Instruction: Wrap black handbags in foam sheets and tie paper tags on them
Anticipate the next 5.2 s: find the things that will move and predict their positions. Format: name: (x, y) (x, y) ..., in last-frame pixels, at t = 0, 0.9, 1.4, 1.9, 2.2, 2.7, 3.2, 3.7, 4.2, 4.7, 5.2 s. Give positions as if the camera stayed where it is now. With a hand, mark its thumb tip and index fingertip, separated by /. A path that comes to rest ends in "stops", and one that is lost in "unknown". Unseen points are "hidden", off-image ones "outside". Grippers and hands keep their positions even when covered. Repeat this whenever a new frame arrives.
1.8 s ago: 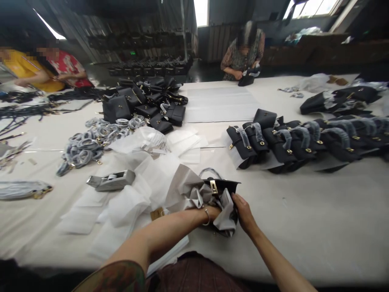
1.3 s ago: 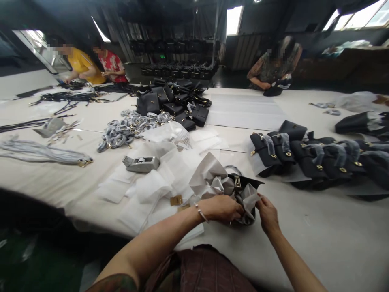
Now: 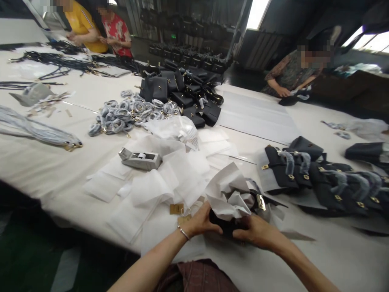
black handbag: (237, 217) (245, 223) (241, 221) (237, 226) (237, 220) (236, 220) (239, 231) (236, 234) (235, 232) (228, 227) (230, 228)
crumpled grey stuffing paper: (232, 195) (252, 228) (242, 230) (240, 238) (240, 234) (247, 238) hidden hidden hidden hidden hidden
white foam sheet: (150, 190) (150, 190) (150, 190) (150, 190) (150, 190) (150, 190) (150, 190) (150, 190) (150, 190) (150, 190) (162, 178)
left hand: (223, 236)/(221, 205) (237, 237)/(241, 225) (242, 241)/(245, 227) (237, 247)/(233, 240) (234, 251)/(234, 240) (238, 246)/(234, 246) (232, 241)/(233, 243) (240, 217)/(235, 211) (237, 233)/(232, 213) (167, 198)/(166, 184) (160, 164)/(161, 166)
right hand: (234, 234)/(234, 230) (275, 245)/(275, 231) (249, 228)/(243, 226) (245, 268)/(241, 242) (249, 246)/(245, 246) (253, 201)/(244, 194) (249, 238)/(240, 230) (243, 212)/(239, 209) (240, 213)/(236, 208) (240, 216)/(238, 208) (239, 212)/(237, 205)

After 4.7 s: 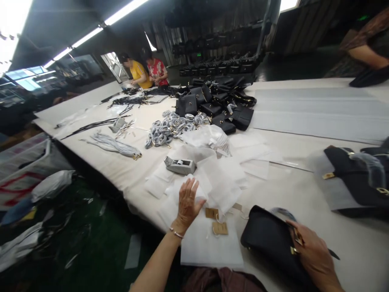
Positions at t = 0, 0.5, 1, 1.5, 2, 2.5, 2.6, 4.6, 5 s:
black handbag: (277, 243) (279, 245) (280, 225) (295, 243) (295, 243) (295, 243) (295, 243) (275, 234) (284, 240)
white foam sheet: (181, 197) (197, 180) (277, 268) (294, 259) (294, 255) (295, 256) (293, 256) (317, 261) (277, 246)
left hand: (203, 198)/(201, 185) (194, 167)/(196, 169) (280, 244)/(274, 240) (258, 214)/(256, 215) (258, 214)/(257, 208) (275, 239)/(290, 252) (280, 245)/(289, 251) (294, 248)/(285, 253) outside
right hand: (292, 232)/(288, 222) (290, 227)/(287, 219) (297, 245)/(304, 222) (328, 253)/(329, 261) (320, 247)/(322, 249) (322, 255)/(303, 245) (317, 248)/(308, 248) (318, 267)/(314, 256) (301, 263)/(284, 243)

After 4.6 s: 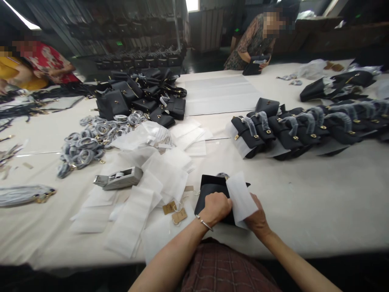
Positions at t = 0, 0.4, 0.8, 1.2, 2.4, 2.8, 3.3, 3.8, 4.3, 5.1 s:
black handbag: (218, 196) (224, 197) (224, 197) (224, 197) (224, 197) (224, 197) (224, 197) (224, 197) (223, 198) (226, 204)
white foam sheet: (241, 199) (219, 205) (226, 204) (223, 204) (225, 204) (224, 203) (224, 203) (224, 204) (229, 205) (226, 211)
left hand: (227, 200)/(224, 206) (247, 255)/(254, 249) (228, 221)/(232, 203) (228, 227)/(229, 205) (221, 209)/(225, 205) (223, 211)/(226, 206) (220, 208)/(222, 208) (222, 210)/(226, 206) (223, 213)/(228, 210) (225, 221)/(227, 210)
right hand: (241, 203)/(238, 196) (232, 207)/(221, 200) (237, 206)/(230, 199) (228, 206)/(224, 193) (228, 202)/(227, 203) (228, 204)/(226, 205) (227, 203)/(225, 202) (229, 204)/(226, 205) (233, 183)/(229, 176) (226, 205)/(222, 205)

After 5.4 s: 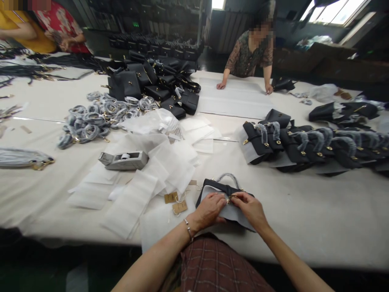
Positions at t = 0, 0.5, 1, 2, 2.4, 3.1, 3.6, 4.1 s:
black handbag: (226, 201) (226, 199) (229, 200) (230, 205) (230, 206) (229, 206) (230, 204) (233, 207)
left hand: (230, 224)/(229, 205) (225, 201)/(226, 193) (231, 203)/(223, 188) (227, 203)/(219, 191) (219, 198)/(218, 191) (226, 214)/(232, 212) (226, 214)/(230, 213) (210, 195)/(206, 187)
right hand: (233, 196)/(232, 197) (235, 200)/(235, 191) (240, 194)/(240, 184) (231, 201)/(233, 199) (233, 210)/(228, 204) (232, 207)/(228, 205) (233, 203)/(229, 206) (250, 201)/(249, 206)

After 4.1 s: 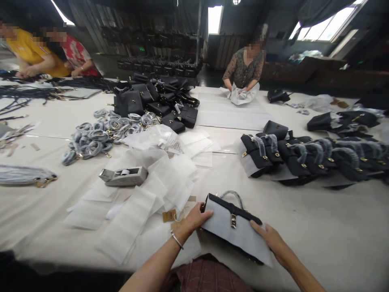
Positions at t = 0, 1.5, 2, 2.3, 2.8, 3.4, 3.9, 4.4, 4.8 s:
black handbag: (234, 226) (239, 196) stops
white foam sheet: (234, 230) (226, 208) stops
brown paper tag with string: (177, 225) (211, 224) (211, 231) (212, 229) (210, 237) (224, 229) (231, 207) (231, 208) (234, 206)
left hand: (210, 212)/(206, 203) (202, 211)/(202, 212) (218, 215)/(213, 217) (217, 206)/(214, 210) (218, 212)/(215, 212) (221, 206)/(220, 212) (229, 183)/(232, 185) (234, 191)/(229, 192) (226, 180)/(226, 182)
right hand: (252, 219)/(251, 224) (224, 235)/(222, 231) (217, 227)/(213, 227) (222, 224)/(218, 224) (239, 217)/(237, 221) (243, 205)/(241, 206) (231, 187)/(234, 189) (232, 187)/(233, 188) (233, 193)/(232, 192)

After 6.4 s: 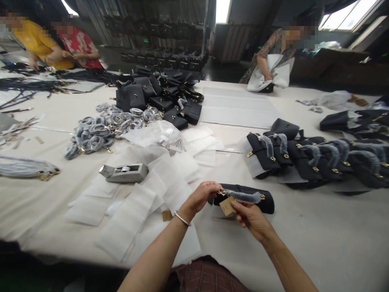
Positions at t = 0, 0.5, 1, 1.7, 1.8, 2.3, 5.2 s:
black handbag: (244, 200) (244, 200) (244, 200) (241, 197) (242, 197) (237, 186) (239, 162)
white foam sheet: (224, 213) (224, 213) (224, 213) (234, 209) (232, 208) (238, 201) (231, 176)
brown paper tag with string: (228, 206) (226, 198) (220, 193) (218, 189) (216, 187) (209, 183) (233, 143)
black handbag: (285, 128) (285, 128) (285, 128) (285, 128) (285, 128) (285, 128) (294, 83)
left hand: (220, 191)/(221, 193) (228, 214)/(232, 208) (217, 189)/(214, 193) (221, 188)/(225, 189) (217, 183)/(222, 184) (204, 192)/(209, 182) (228, 211)/(231, 209)
right hand: (231, 202)/(232, 205) (232, 196)/(234, 201) (230, 201)/(230, 204) (255, 198)/(253, 188) (255, 201)/(251, 188) (253, 196)/(252, 187) (307, 89)/(309, 96)

